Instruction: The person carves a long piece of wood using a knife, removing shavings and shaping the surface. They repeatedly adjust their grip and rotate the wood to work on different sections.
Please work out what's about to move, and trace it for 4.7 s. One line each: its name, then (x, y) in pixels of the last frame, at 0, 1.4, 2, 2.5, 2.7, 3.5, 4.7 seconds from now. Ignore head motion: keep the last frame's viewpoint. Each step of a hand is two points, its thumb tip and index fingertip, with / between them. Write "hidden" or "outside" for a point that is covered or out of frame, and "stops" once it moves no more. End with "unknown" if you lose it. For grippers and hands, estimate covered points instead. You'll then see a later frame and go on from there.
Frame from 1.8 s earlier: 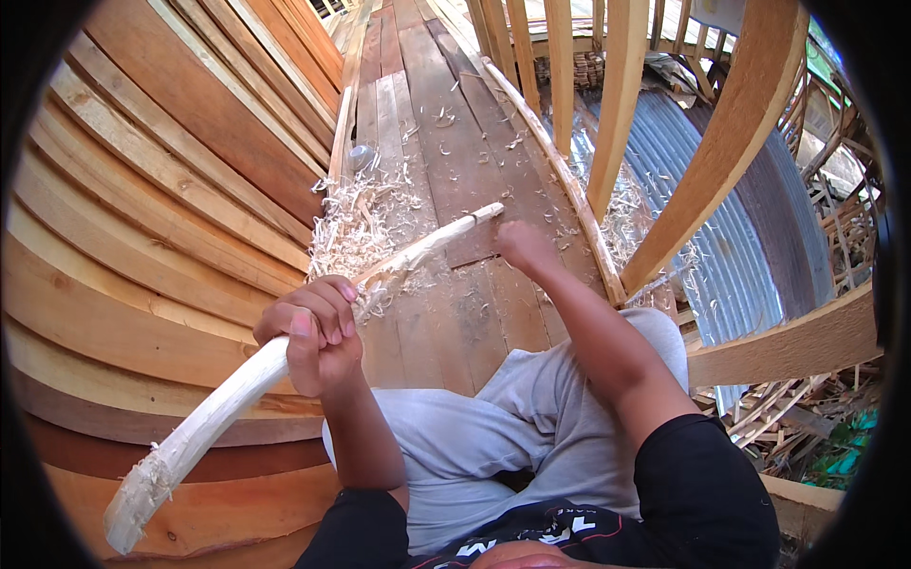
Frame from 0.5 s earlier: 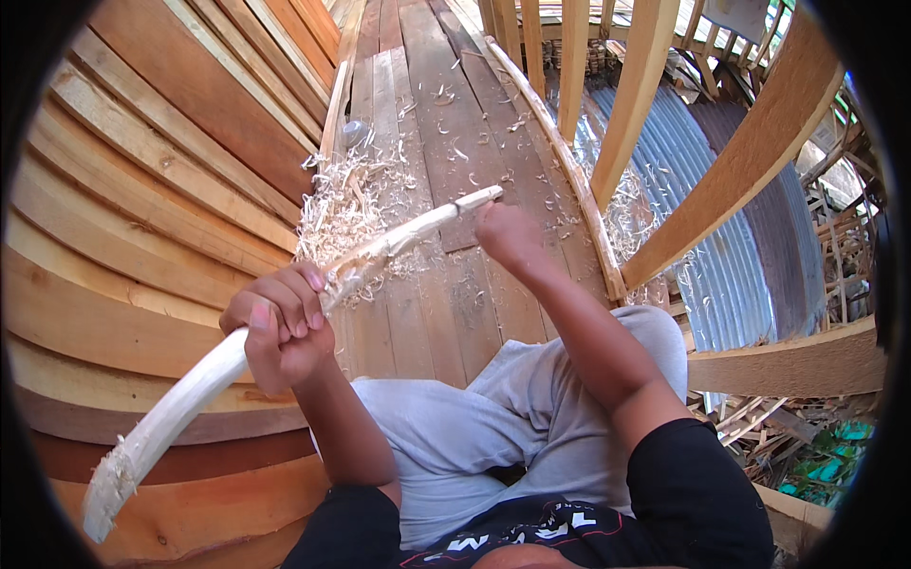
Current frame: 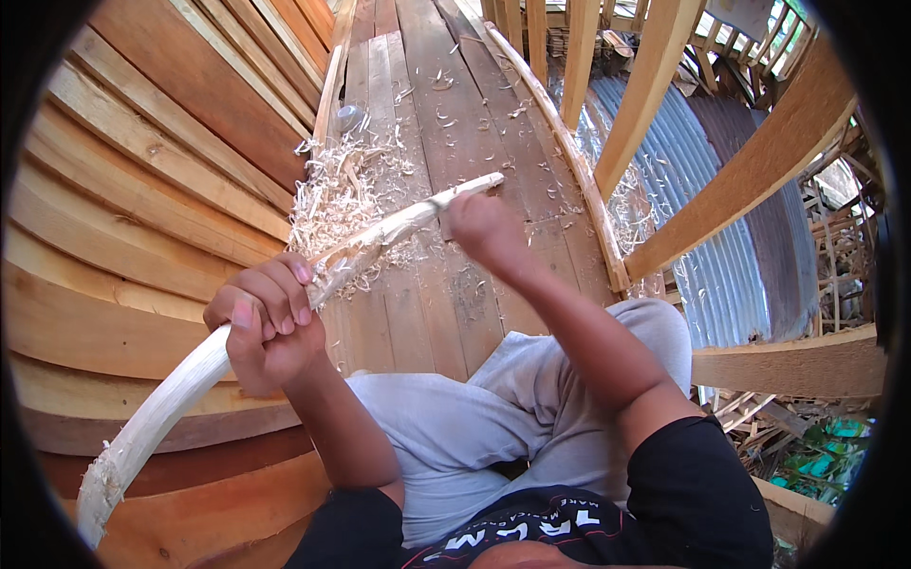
long pale wooden stick: (325, 276) (325, 267) (329, 266) (319, 269) (323, 272) (289, 295) (288, 296)
carving knife: (436, 206) (424, 199) (393, 217) (439, 203) (485, 184) (468, 190) (447, 207)
left hand: (241, 306)/(265, 331) (264, 345)/(266, 351) (280, 339)/(279, 347) (260, 338)/(268, 348) (274, 357)/(271, 359) (262, 346)/(253, 297) (198, 313)/(226, 331)
right hand: (472, 200)/(478, 224) (463, 196)/(472, 223) (451, 201)/(464, 233) (467, 198)/(475, 223) (494, 192)/(500, 212) (489, 197)/(498, 216) (461, 212)/(468, 237)

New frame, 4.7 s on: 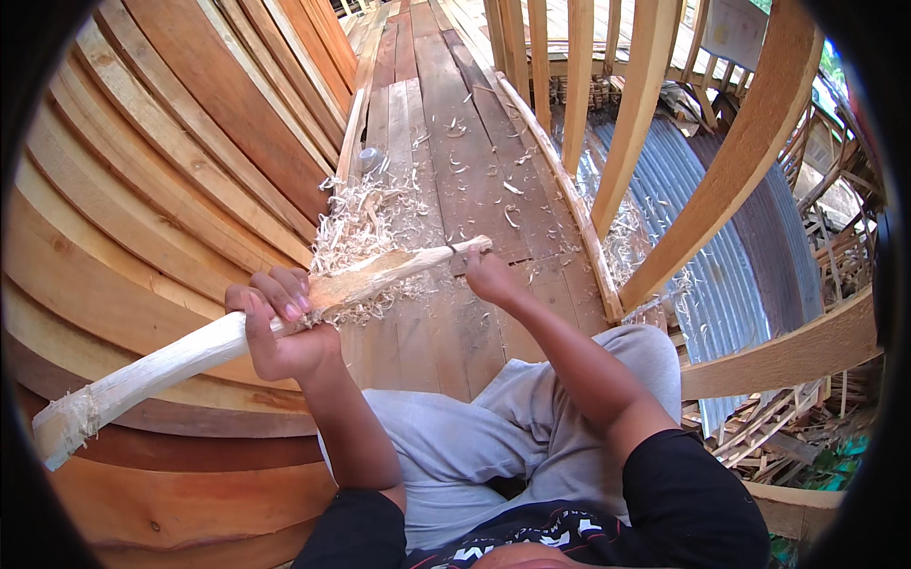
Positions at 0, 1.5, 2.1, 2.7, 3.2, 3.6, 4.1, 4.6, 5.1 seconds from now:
carving knife: (451, 246) (455, 251) (412, 259) (433, 240) (429, 244) (445, 246) (414, 259) (428, 248) (405, 259)
left hand: (244, 299)/(263, 320) (231, 297)/(240, 319) (241, 306)/(246, 325) (267, 282)/(271, 305) (251, 296)/(255, 317) (247, 299)/(251, 318) (255, 310)/(254, 327) (255, 303)/(253, 322) (259, 316)/(257, 330)
right hand: (463, 251)/(470, 274) (471, 256)/(474, 271) (441, 259)/(449, 279) (460, 245)/(464, 265) (453, 247)/(460, 271) (460, 247)/(466, 269) (448, 253)/(457, 276) (457, 247)/(462, 270) (449, 251)/(457, 276)

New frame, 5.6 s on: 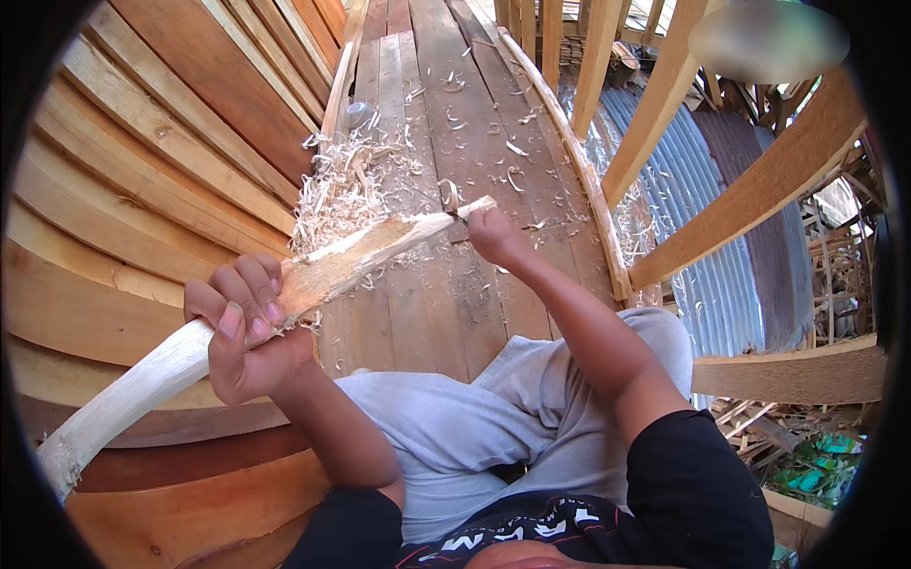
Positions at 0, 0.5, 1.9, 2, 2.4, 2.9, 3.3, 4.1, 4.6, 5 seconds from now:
long pale wooden stick: (296, 287) (287, 296) (296, 296) (301, 297) (296, 302) (320, 311) (292, 290) (279, 280) (293, 284) (288, 279)
carving knife: (454, 215) (415, 226) (400, 229) (445, 224) (460, 215) (476, 212) (457, 212) (426, 214) (461, 209) (458, 213)
left hand: (221, 313)/(226, 329) (229, 323)/(229, 339) (236, 341)/(231, 351) (239, 340)/(233, 350) (241, 345)/(234, 350) (275, 370)/(257, 369) (232, 326)/(226, 334) (207, 311)/(209, 321) (224, 320)/(223, 329) (213, 315)/(214, 326)
right hand: (465, 215)/(470, 239) (448, 227)/(454, 248) (442, 234)/(451, 250) (461, 221)/(467, 238) (481, 218)/(485, 232) (487, 223)/(488, 235) (477, 214)/(477, 232) (459, 212)/(466, 237) (482, 211)/(486, 232) (481, 213)/(487, 230)

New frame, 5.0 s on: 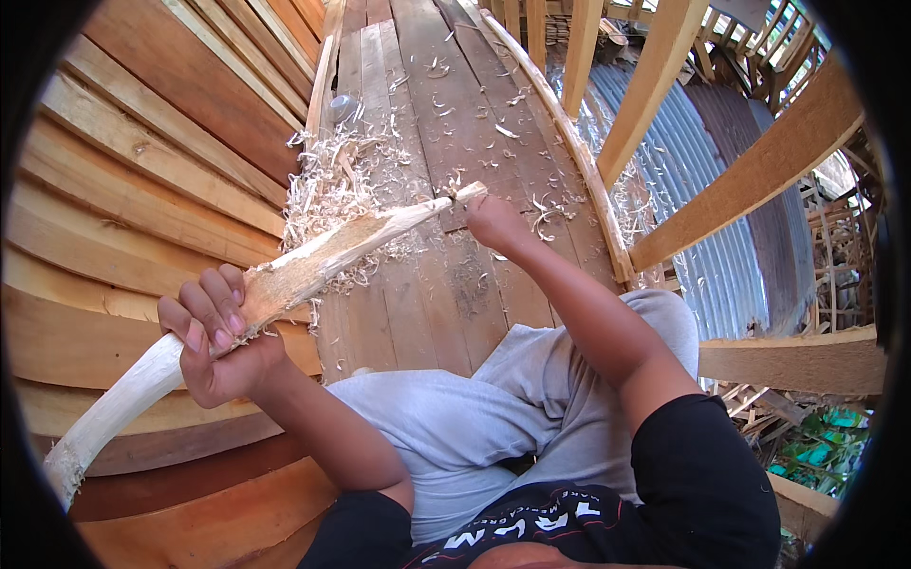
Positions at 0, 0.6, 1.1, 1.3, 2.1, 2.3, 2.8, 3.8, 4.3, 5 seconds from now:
long pale wooden stick: (270, 289) (270, 302) (273, 294) (259, 316) (265, 319) (270, 317) (265, 330) (235, 287) (209, 243) (247, 272)
carving knife: (451, 199) (394, 218) (405, 245) (457, 222) (412, 238) (466, 217) (450, 229) (441, 218) (459, 212) (459, 217)
left hand: (196, 334)/(200, 345) (205, 355)/(203, 362) (234, 374)/(226, 377) (197, 407)/(196, 406) (150, 387)/(189, 376) (157, 392)/(194, 376) (185, 405)/(204, 397) (185, 287)/(186, 235) (228, 238)/(215, 204) (220, 295)/(288, 239)
right hand: (475, 199)/(483, 215) (441, 216)/(452, 229) (436, 227)/(455, 246) (470, 206)/(494, 220) (434, 223)/(446, 240) (476, 222)/(482, 235) (465, 234)/(468, 238) (462, 217)/(470, 230) (473, 212)/(478, 238) (471, 218)/(476, 231)

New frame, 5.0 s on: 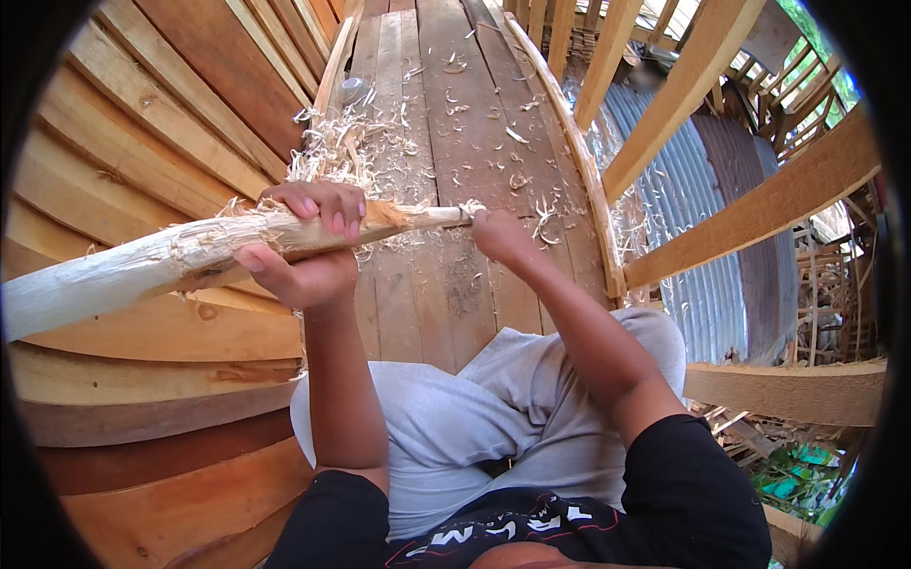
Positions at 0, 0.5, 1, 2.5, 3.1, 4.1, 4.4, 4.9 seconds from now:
long pale wooden stick: (249, 239) (235, 244) (215, 260) (221, 282) (225, 258) (212, 249) (223, 242) (233, 236)
carving knife: (464, 212) (428, 216) (433, 216) (447, 219) (475, 209) (423, 210) (462, 205) (415, 203)
left hand: (217, 261)/(298, 209) (201, 260)/(285, 215) (201, 269)/(287, 219) (230, 339)/(295, 267) (209, 300)/(290, 237) (199, 240)/(266, 209) (191, 233)/(252, 211) (182, 231)/(238, 213)
right hand: (477, 214)/(479, 228) (458, 213)/(462, 229) (468, 216)/(475, 227) (463, 218)/(470, 231) (491, 219)/(494, 225) (445, 214)/(444, 224) (480, 219)/(483, 229) (444, 206)/(453, 229)

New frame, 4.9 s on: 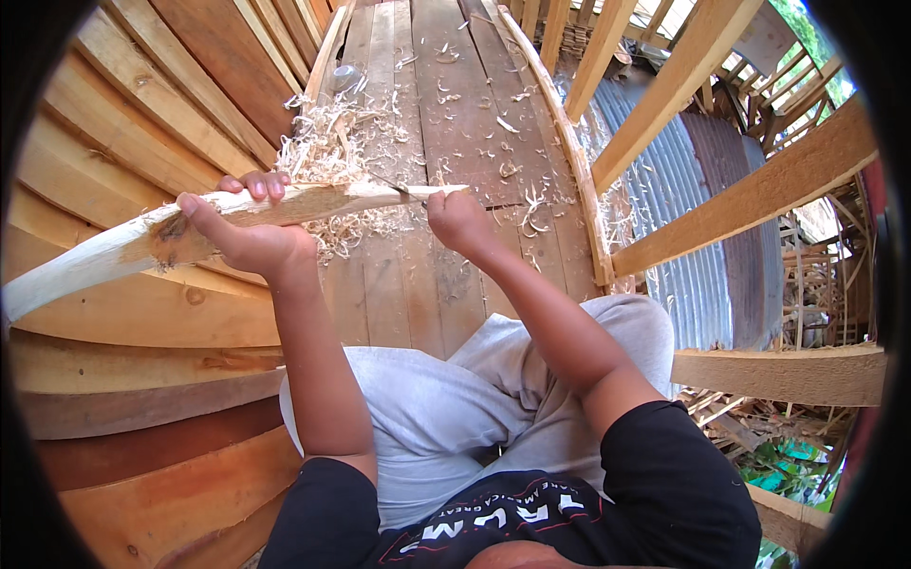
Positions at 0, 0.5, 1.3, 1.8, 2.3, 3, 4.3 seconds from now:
long pale wooden stick: (228, 216) (218, 227) (222, 257) (207, 273) (205, 275) (212, 262) (212, 246)
carving knife: (406, 192) (473, 179) (448, 178) (487, 185) (466, 165) (485, 182) (538, 169)
left hand: (177, 209)/(233, 194) (183, 233)/(253, 200) (137, 322)/(200, 244) (138, 352)/(193, 265) (143, 345)/(194, 258) (160, 321)/(222, 233) (138, 279)/(202, 221)
right hand: (434, 195)/(443, 218) (479, 185)/(484, 191) (455, 181)/(485, 205) (485, 168)/(502, 198) (467, 171)/(494, 206) (483, 166)/(503, 199) (528, 195)/(543, 180)

